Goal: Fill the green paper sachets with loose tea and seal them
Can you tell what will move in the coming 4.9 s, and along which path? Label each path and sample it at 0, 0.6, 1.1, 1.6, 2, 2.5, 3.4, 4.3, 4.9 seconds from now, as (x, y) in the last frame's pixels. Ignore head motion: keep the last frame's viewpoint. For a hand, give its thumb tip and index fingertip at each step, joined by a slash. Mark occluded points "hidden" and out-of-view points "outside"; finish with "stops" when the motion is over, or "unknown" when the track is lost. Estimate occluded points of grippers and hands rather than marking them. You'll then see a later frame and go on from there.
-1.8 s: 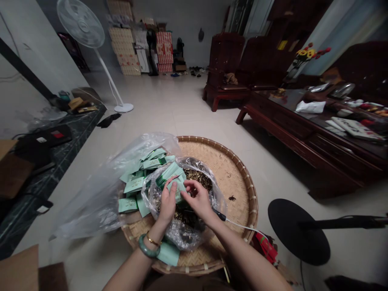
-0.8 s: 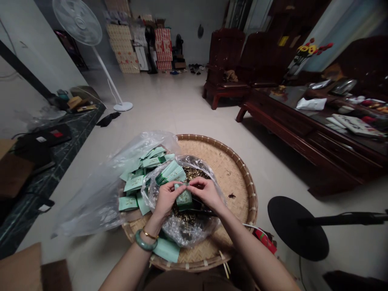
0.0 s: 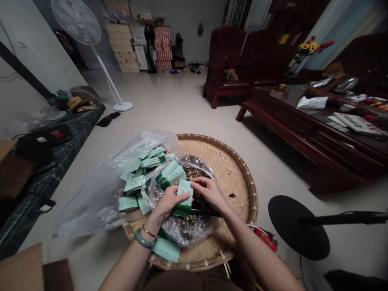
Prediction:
green paper sachet: (184, 198) (174, 192) (175, 193) (184, 201) (187, 204) (187, 203) (181, 196) (184, 212) (154, 159)
black handheld heat sealer: (203, 209) (205, 196) (204, 196) (201, 194) (200, 191) (201, 190) (205, 191) (200, 214) (200, 214)
left hand: (192, 195)/(191, 192) (180, 188)/(180, 185) (182, 191)/(182, 187) (191, 203)/(191, 199) (194, 204)/(192, 201) (194, 204)/(192, 201) (187, 198)/(186, 193) (186, 188)/(187, 196) (143, 169)/(141, 167)
right hand: (191, 188)/(190, 185) (207, 204)/(204, 191) (208, 204)/(208, 187) (202, 200)/(198, 188) (200, 195)/(197, 192) (203, 193)/(200, 190) (204, 196)/(204, 193) (190, 194)/(190, 201) (203, 189)/(202, 185)

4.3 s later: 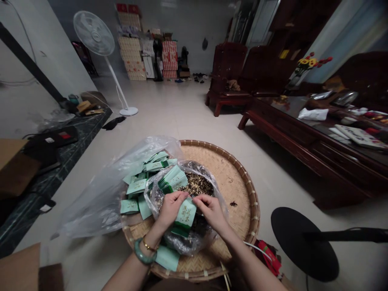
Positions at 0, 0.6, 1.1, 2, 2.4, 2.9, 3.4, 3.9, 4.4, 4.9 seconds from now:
green paper sachet: (185, 217) (158, 163) (155, 166) stops
green paper sachet: hidden hidden (175, 178) (183, 196) (187, 199) (189, 201) (188, 206) (180, 197) (172, 192) (172, 192)
black handheld heat sealer: (203, 221) (203, 221) (203, 221) (203, 221) (203, 221) (204, 217) (204, 213) (205, 210) (199, 219) (203, 224)
left hand: (188, 192)/(189, 201) (147, 172)/(145, 169) (172, 186)/(174, 186) (181, 194)/(181, 195) (181, 196)/(183, 197) (188, 207)/(190, 191) (184, 209)/(190, 197) (179, 201)/(182, 189) (174, 196)/(173, 186) (174, 195)/(173, 186)
right hand: (192, 199)/(192, 205) (205, 194)/(203, 190) (209, 201)/(206, 201) (197, 191)/(194, 186) (189, 205)/(189, 204) (195, 198)/(186, 200) (198, 195)/(185, 209) (209, 210)/(208, 194) (205, 229)/(198, 211) (194, 208)/(188, 186)

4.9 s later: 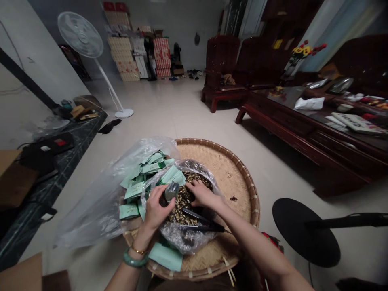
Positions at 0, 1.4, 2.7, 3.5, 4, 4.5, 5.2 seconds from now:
green paper sachet: (170, 192) (170, 180) (179, 190) (184, 191) (183, 192) stops
handful of loose tea: hidden hidden (202, 191) (202, 180) (190, 182) hidden hidden
left hand: (172, 196)/(170, 187) (176, 185)/(175, 178) (180, 196)/(179, 182) (183, 195)/(184, 181) (184, 195)/(183, 181) (183, 196)/(182, 182) (183, 198)/(184, 183)
right hand: (194, 207)/(186, 185) (184, 205)/(182, 186) (198, 181)/(196, 180) (205, 166)/(197, 168) (199, 169)/(187, 170) (192, 194)/(179, 184) (189, 188)/(183, 186)

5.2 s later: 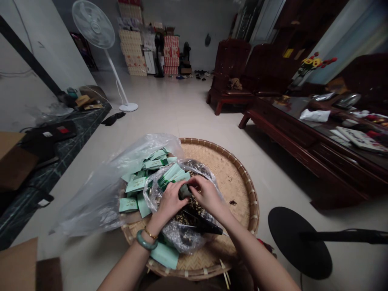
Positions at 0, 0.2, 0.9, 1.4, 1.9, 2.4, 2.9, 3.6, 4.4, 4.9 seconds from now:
green paper sachet: (184, 192) (182, 193) (181, 194) (183, 193) (180, 195) (180, 195) (180, 203) (181, 193) stops
left hand: (185, 197)/(187, 182) (184, 196)/(185, 183) (184, 197)/(187, 190) (184, 197)/(187, 192) (183, 197)/(184, 192) (186, 198)/(184, 193) (184, 192)/(180, 191) (184, 200)/(185, 194) (179, 197)/(185, 193) (184, 199)/(184, 197)
right hand: (192, 187)/(187, 185) (189, 191)/(186, 190) (186, 198)/(186, 198) (194, 189)/(192, 192) (197, 185)/(193, 182) (188, 196)/(190, 199) (187, 194)/(187, 197) (187, 192)/(189, 194) (186, 202)/(183, 195) (188, 197)/(191, 195)

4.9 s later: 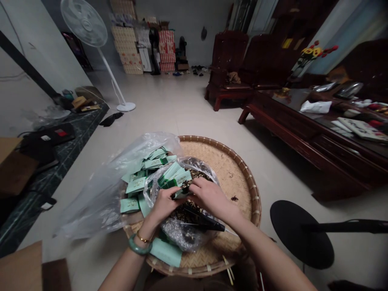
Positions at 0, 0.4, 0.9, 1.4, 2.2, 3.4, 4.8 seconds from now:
green paper sachet: (181, 193) (182, 194) (179, 190) (175, 187) (177, 186) (182, 190) (182, 193)
left hand: (185, 198)/(185, 195) (185, 199)/(186, 193) (186, 195)/(183, 189) (184, 191)/(183, 186) (186, 191)/(184, 186) (187, 194)/(187, 187) (182, 193)/(188, 188)
right hand: (189, 196)/(192, 194) (192, 192)/(196, 197) (200, 185)/(197, 189) (200, 196)/(197, 191) (194, 196)/(191, 184) (188, 185)/(180, 187) (192, 198)/(187, 202)

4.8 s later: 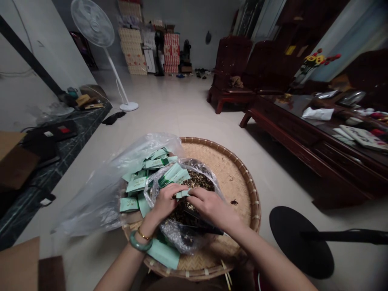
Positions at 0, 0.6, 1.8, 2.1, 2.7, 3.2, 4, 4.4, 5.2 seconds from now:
green paper sachet: (182, 194) (186, 196) (181, 196) (184, 193) (181, 199) (175, 186) (186, 199) (187, 204) (186, 204)
black handheld heat sealer: (203, 225) (203, 225) (203, 225) (203, 225) (203, 225) (199, 221) (202, 194) stops
left hand: (182, 195)/(189, 189) (185, 191)/(186, 189) (181, 195)/(188, 190) (185, 193)/(186, 188) (187, 190)/(185, 190) (183, 187)/(182, 183) (194, 208)/(193, 202) (195, 208)/(193, 208) (195, 207)/(192, 207)
right hand: (192, 199)/(187, 204) (194, 189)/(189, 189) (184, 198)/(182, 197) (203, 184)/(201, 185) (186, 183)/(186, 184) (199, 229)/(194, 204) (202, 205)/(200, 189) (201, 199)/(197, 190) (203, 199)/(200, 189)

